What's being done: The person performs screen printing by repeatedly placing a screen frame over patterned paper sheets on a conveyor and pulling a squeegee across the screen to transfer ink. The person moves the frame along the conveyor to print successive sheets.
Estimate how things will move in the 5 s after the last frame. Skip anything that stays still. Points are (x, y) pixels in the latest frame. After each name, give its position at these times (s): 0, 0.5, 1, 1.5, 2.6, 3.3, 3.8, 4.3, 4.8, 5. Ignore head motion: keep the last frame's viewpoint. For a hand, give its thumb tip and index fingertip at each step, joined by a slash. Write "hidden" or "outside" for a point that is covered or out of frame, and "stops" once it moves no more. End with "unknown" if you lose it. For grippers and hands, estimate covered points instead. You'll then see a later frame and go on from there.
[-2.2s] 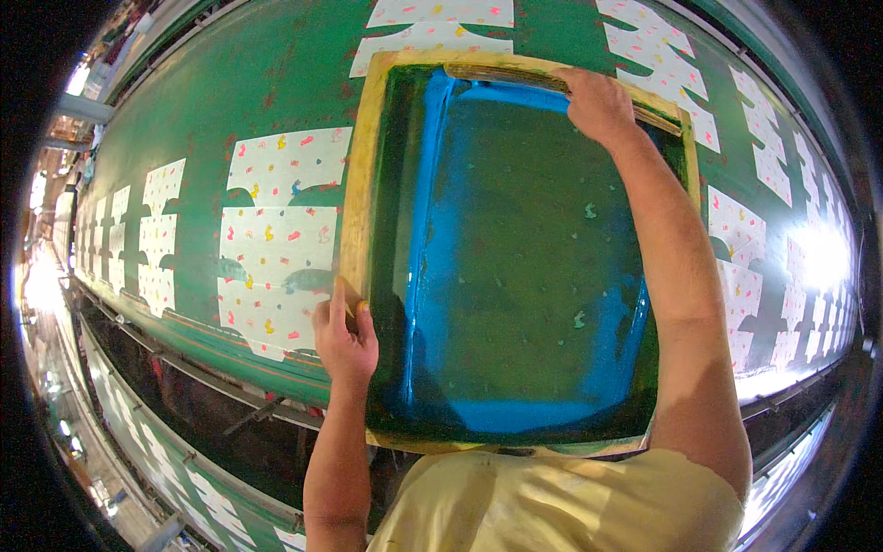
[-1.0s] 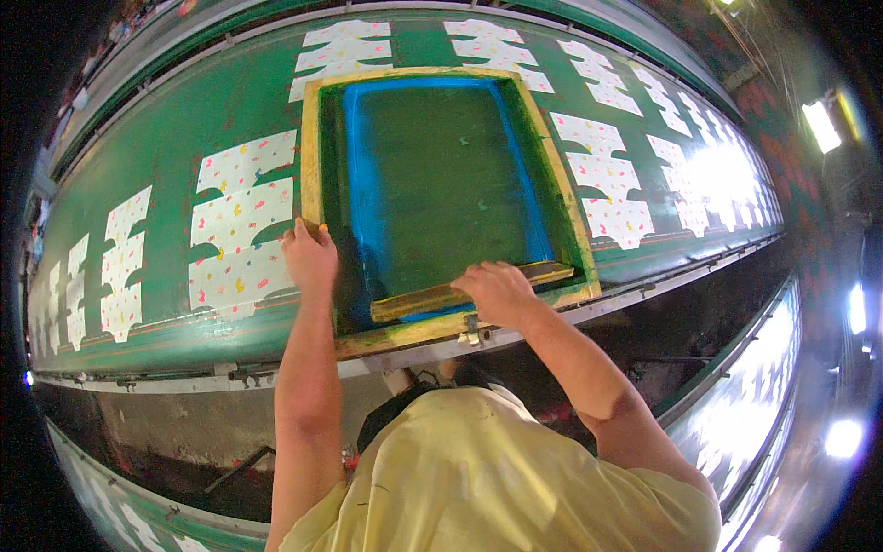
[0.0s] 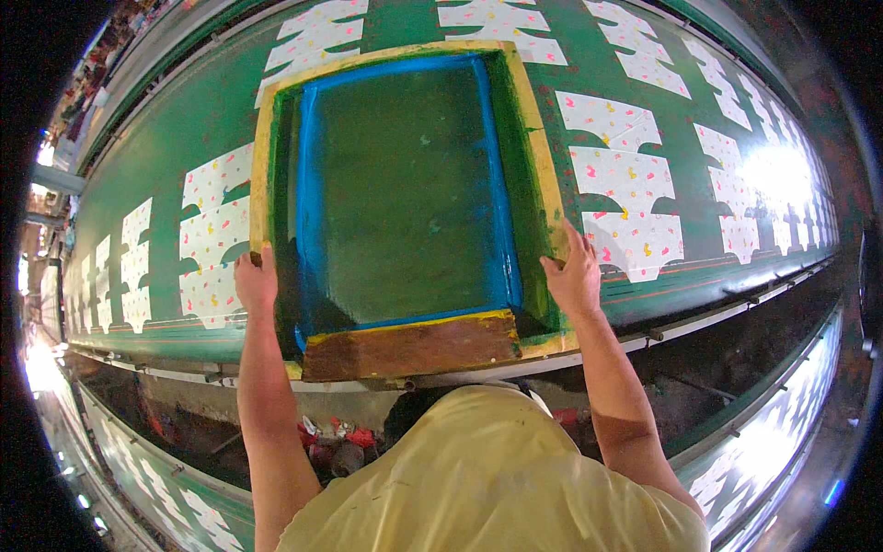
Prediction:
wooden screen printing frame with green mesh: (403, 200) (408, 196) (495, 174) (603, 184) (581, 197) (600, 194) (612, 192) (611, 188) (607, 173) (604, 175)
wooden squeegee: (410, 346) (410, 346) (410, 346) (410, 346) (410, 346) (636, 303) (644, 299) (612, 149) (594, 73) (595, 72)
left hand: (268, 246)/(255, 261) (273, 262)/(259, 268) (325, 239)/(310, 249) (470, 235)/(446, 240) (481, 239)/(455, 230) (501, 227)/(463, 207) (510, 215)/(477, 195) (507, 226)/(494, 195) (510, 233)/(500, 199) (511, 232)/(499, 203)
right hand: (546, 263)/(566, 224) (561, 252)/(571, 215) (633, 230)/(639, 198) (697, 242)/(705, 214) (697, 270)/(699, 246) (654, 310)/(640, 294) (656, 308)/(641, 290) (627, 155)/(606, 139) (600, 76)/(588, 63) (597, 78)/(589, 63)

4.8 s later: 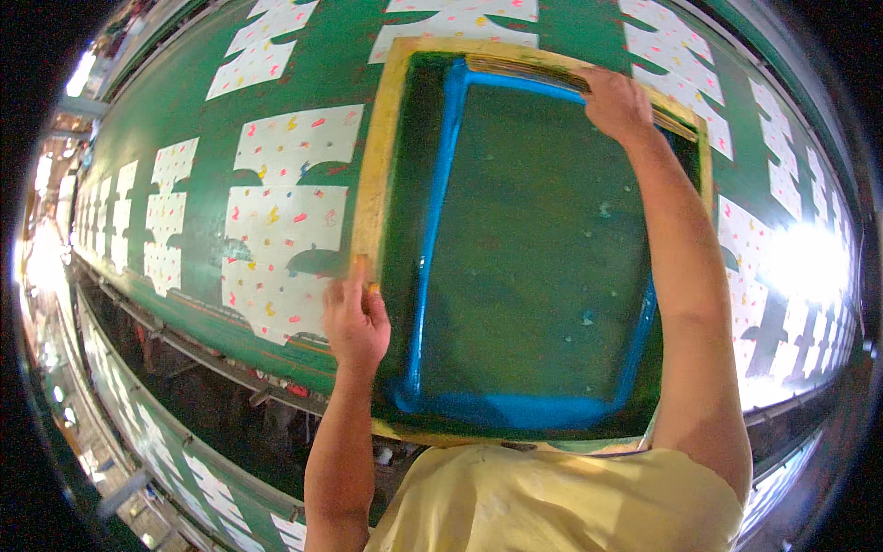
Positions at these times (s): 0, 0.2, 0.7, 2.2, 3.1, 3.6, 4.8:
wooden screen printing frame with green mesh: (538, 241) (529, 245) (533, 264) (545, 266) (625, 267) (715, 292) (679, 280)
wooden squeegee: (590, 90) (592, 89) (569, 252) (682, 421) stops
left hand: (373, 292)/(361, 256) (375, 291)/(363, 258) (383, 277)/(369, 244) (376, 259)/(347, 261) (385, 261)/(366, 262) (589, 304)/(570, 307) (603, 312)/(589, 307)
right hand: (590, 96)/(579, 73) (585, 98)/(582, 74) (574, 271)/(559, 250) (659, 349)/(688, 323) (711, 348)/(727, 321) (753, 354)/(768, 334) (768, 388)/(774, 380)

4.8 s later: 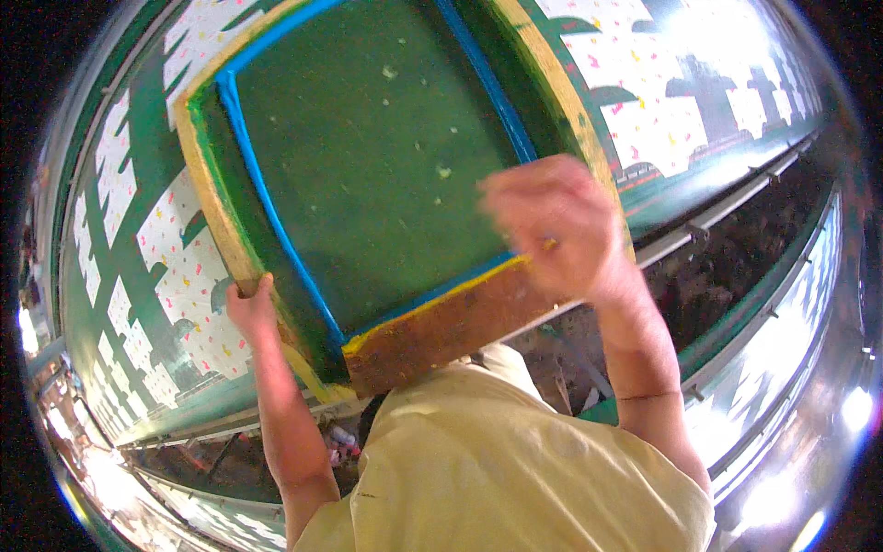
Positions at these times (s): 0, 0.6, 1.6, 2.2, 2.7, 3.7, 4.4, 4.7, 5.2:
wooden squeegee: (458, 327) (458, 327) (474, 313) (392, 140) (323, 10) (427, 186) (463, 310) (691, 202) (691, 202)
left hand: (266, 276)/(250, 283) (267, 271)/(251, 267) (281, 257)/(250, 255) (273, 262)/(250, 265) (255, 276)/(254, 276) (256, 259)/(234, 258) (257, 259)/(247, 275) (249, 255)/(240, 278) (263, 260)/(243, 277)
right hand: (513, 222)/(495, 206) (453, 547)/(456, 522) (488, 329)/(456, 311) (403, 147)/(368, 136) (326, 12)/(304, 12) (425, 201)/(408, 192) (467, 350)/(455, 315) (570, 205)/(576, 168) (581, 168)/(587, 121)

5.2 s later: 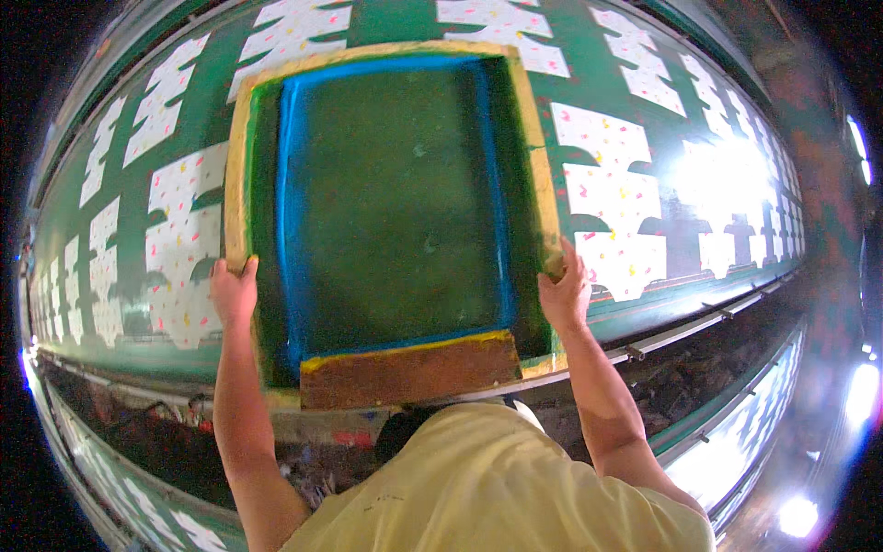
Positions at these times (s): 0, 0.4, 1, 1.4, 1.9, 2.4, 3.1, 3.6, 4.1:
wooden screen printing frame with green mesh: (393, 210) (403, 191) (536, 193) (554, 200) (558, 202) (560, 208) (563, 209) (608, 212) (608, 212)
left hand: (251, 258)/(228, 264) (241, 246)/(227, 253) (418, 227)/(393, 235) (469, 230)/(448, 236) (464, 232)/(444, 239) (479, 232)/(453, 238) (474, 232)/(446, 231) (624, 526)/(617, 540) outside
right hand: (544, 278)/(561, 241) (565, 269)/(578, 233) (666, 260)/(677, 235) (677, 261)/(688, 237) (678, 262)/(688, 237) (678, 263)/(689, 238) (687, 264)/(698, 244) (710, 301)/(713, 289) (707, 348)/(710, 338)

